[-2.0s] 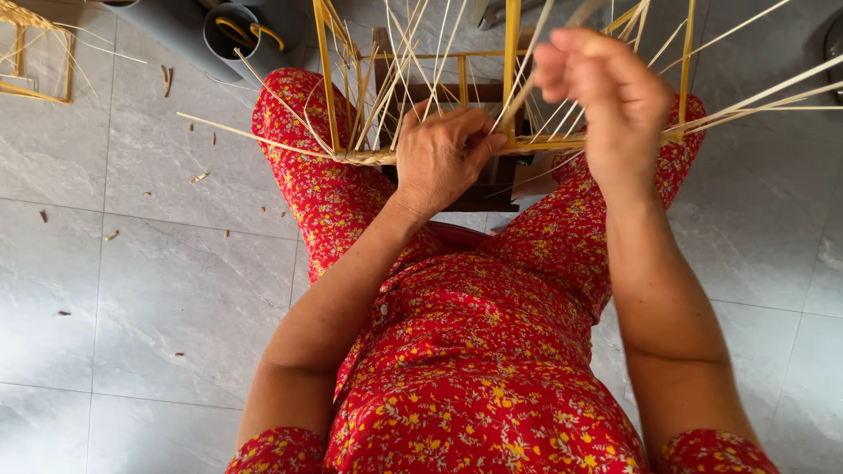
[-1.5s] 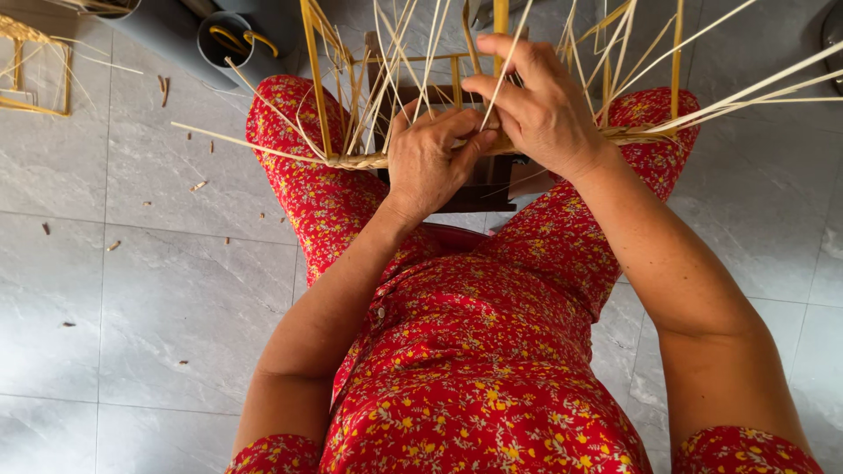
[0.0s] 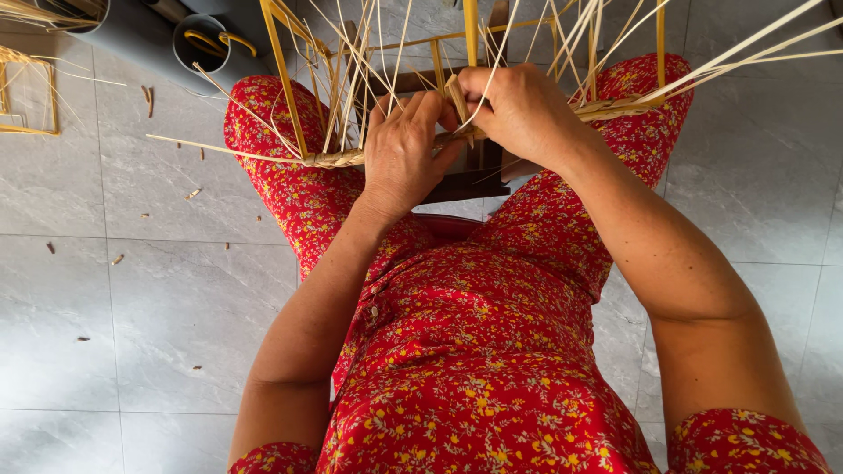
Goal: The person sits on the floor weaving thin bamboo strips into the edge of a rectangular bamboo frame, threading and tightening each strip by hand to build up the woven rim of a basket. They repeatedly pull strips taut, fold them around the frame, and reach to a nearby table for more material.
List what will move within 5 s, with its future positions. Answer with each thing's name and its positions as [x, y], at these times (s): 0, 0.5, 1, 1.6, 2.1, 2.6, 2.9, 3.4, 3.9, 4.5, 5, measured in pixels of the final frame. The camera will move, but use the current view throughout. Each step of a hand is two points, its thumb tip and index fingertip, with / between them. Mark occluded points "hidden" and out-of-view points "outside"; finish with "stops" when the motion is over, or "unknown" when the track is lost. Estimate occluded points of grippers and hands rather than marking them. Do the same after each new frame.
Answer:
flat tan weaving strip: [457, 97] [458, 92] [551, 153] [474, 91] [476, 80] [473, 93] [461, 91] [457, 101] [457, 115] [463, 99] [465, 105]
left hand: [460, 143]/[443, 120] [459, 130]/[448, 125] [464, 134]/[457, 126] [473, 126]/[455, 124] [460, 143]/[450, 128] [461, 139]/[453, 126] [463, 141]/[449, 126] [456, 144]/[443, 121] [453, 140]/[443, 130] [457, 134]/[447, 131] [457, 127]/[443, 123]
right hand: [461, 109]/[455, 95] [472, 149]/[466, 154] [636, 167]/[618, 202] [479, 80]/[463, 68] [480, 42]/[478, 39] [472, 77]/[463, 74] [458, 84]/[454, 76] [457, 89]/[452, 82] [457, 118]/[460, 97] [486, 108]/[486, 83] [462, 149]/[472, 143]

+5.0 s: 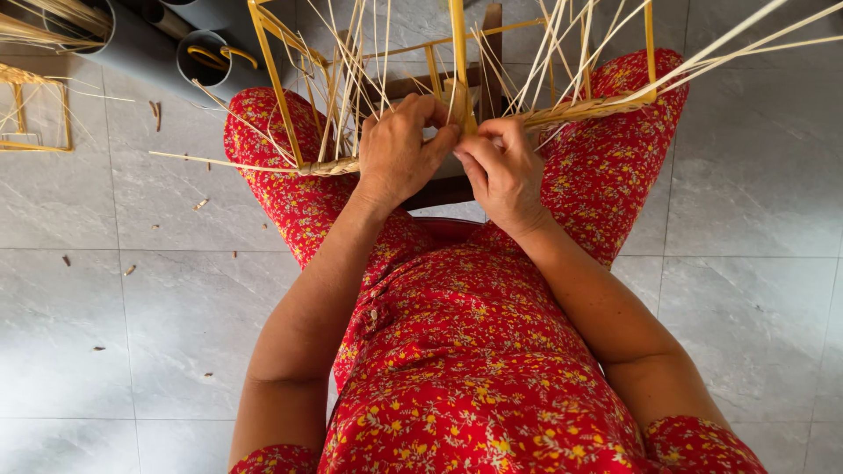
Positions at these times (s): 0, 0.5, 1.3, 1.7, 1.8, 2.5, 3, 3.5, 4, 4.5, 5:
flat tan weaving strip: [460, 108] [495, 187] [534, 123] [502, 54] [495, 63] [473, 110] [491, 97] [484, 107] [490, 107] [496, 175] [498, 126]
left hand: [452, 130]/[439, 127] [458, 129]/[441, 131] [471, 165]/[470, 132] [490, 116]/[481, 107] [487, 118]/[477, 110] [476, 140]/[461, 121] [471, 135]/[467, 114] [463, 142]/[467, 118] [473, 125]/[469, 116] [468, 139]/[474, 122] [481, 133]/[477, 116]
right hand: [458, 152]/[467, 146] [572, 162]/[540, 167] [550, 109]/[524, 117] [508, 91]/[490, 69] [496, 82]/[473, 67] [475, 100]/[470, 85] [498, 86]/[481, 77] [492, 101]/[466, 84] [489, 145]/[475, 153] [516, 216]/[516, 233] [516, 155]/[496, 156]

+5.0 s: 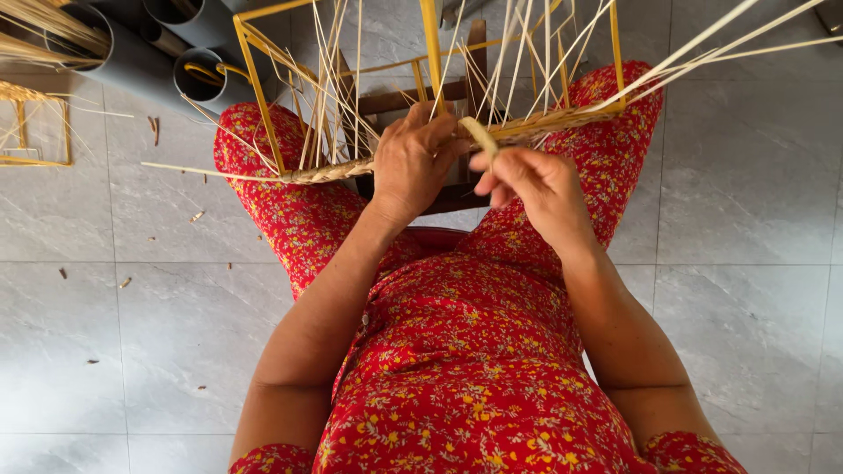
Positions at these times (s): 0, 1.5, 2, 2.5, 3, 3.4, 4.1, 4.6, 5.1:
flat tan weaving strip: [479, 136] [473, 112] [467, 115] [469, 120] [462, 121] [462, 117] [466, 178] [473, 131] [457, 93]
right hand: [498, 164]/[479, 165] [484, 101]/[470, 91] [477, 102]/[469, 93] [470, 117]/[464, 111] [469, 119]/[459, 101] [475, 157]/[466, 158] [467, 174]/[450, 181] [519, 135]/[500, 130] [498, 119]/[479, 108]

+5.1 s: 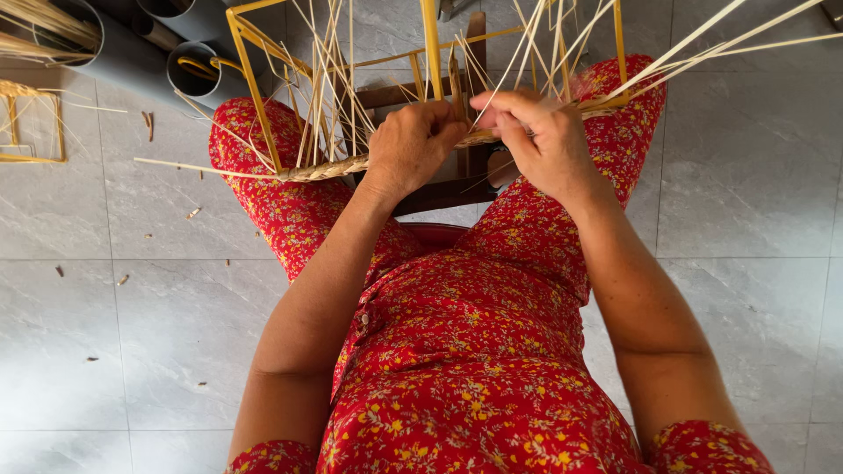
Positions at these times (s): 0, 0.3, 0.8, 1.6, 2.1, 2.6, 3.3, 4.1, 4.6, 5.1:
flat tan weaving strip: [456, 87] [453, 65] [472, 111] [469, 116] [466, 117] [493, 152] [484, 146] [475, 112] [476, 119] [477, 120]
left hand: [463, 127]/[453, 130] [466, 114]/[455, 117] [469, 137]/[452, 130] [469, 141]/[449, 128] [462, 135]/[447, 129] [465, 121]/[455, 113] [465, 144]/[465, 133] [476, 131]/[459, 119] [470, 144]/[461, 120] [466, 144]/[458, 118]
right hand: [498, 114]/[478, 103] [473, 91]/[448, 84] [483, 99]/[478, 92] [480, 109]/[473, 99] [524, 99]/[513, 101] [508, 163]/[502, 182] [497, 151]/[490, 173] [475, 100]/[472, 93] [486, 108]/[479, 97] [484, 108]/[484, 100]

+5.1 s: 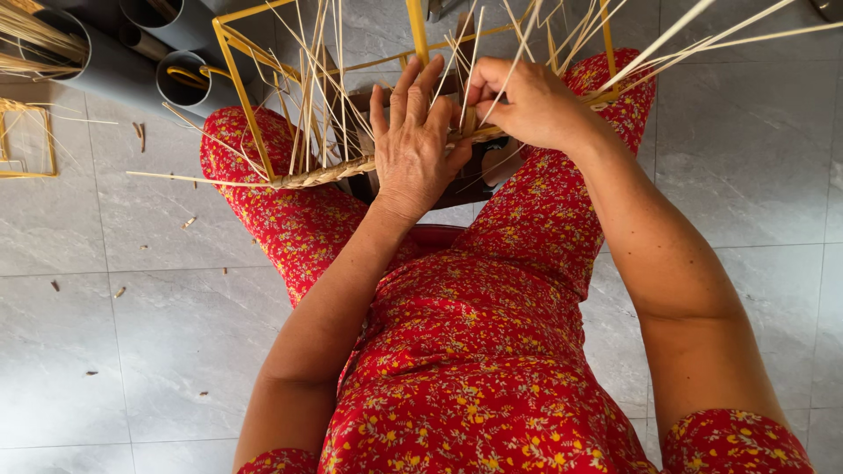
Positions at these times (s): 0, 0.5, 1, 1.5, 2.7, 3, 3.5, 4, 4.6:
flat tan weaving strip: [469, 120] [470, 129] [471, 128] [473, 123] [478, 144] [479, 141] [477, 132] [476, 125] [476, 124]
left hand: [459, 145]/[451, 119] [457, 143]/[447, 124] [456, 144]/[448, 128] [463, 132]/[453, 128] [465, 129]/[457, 122] [468, 148]/[469, 127] [476, 114]/[469, 115] [482, 145]/[467, 121] [480, 137]/[461, 107]
right hand: [476, 108]/[475, 100] [475, 121]/[472, 112] [483, 121]/[475, 117] [511, 122]/[505, 120] [485, 153]/[473, 164] [490, 146]/[474, 162] [493, 110]/[480, 102] [491, 113]/[483, 103] [491, 114]/[491, 105]

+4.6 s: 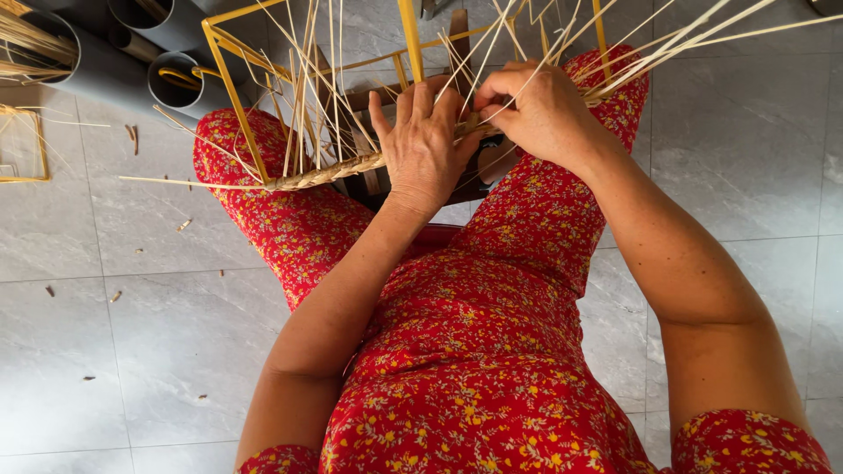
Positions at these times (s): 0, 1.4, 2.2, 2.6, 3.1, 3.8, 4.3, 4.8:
yellow rectangular basket frame with woven rim: [419, 82] [424, 79] [396, 73] [400, 54] [391, 68] [425, 75] [461, 67] [461, 52]
flat tan weaving strip: [472, 122] [495, 134] hidden hidden hidden hidden hidden hidden
left hand: [475, 136]/[456, 106] [479, 133]/[480, 108] [432, 130]/[426, 120] [406, 126]/[399, 116] [384, 131]/[377, 132] [480, 167]/[482, 131] [524, 121]/[518, 103] [528, 105]/[536, 89]
right hand: [486, 113]/[486, 103] [509, 136]/[499, 136] [439, 129]/[434, 135] [417, 140]/[420, 113] [409, 152]/[417, 144] [489, 130]/[492, 128] [496, 73]/[503, 77] [478, 7]/[482, 3]

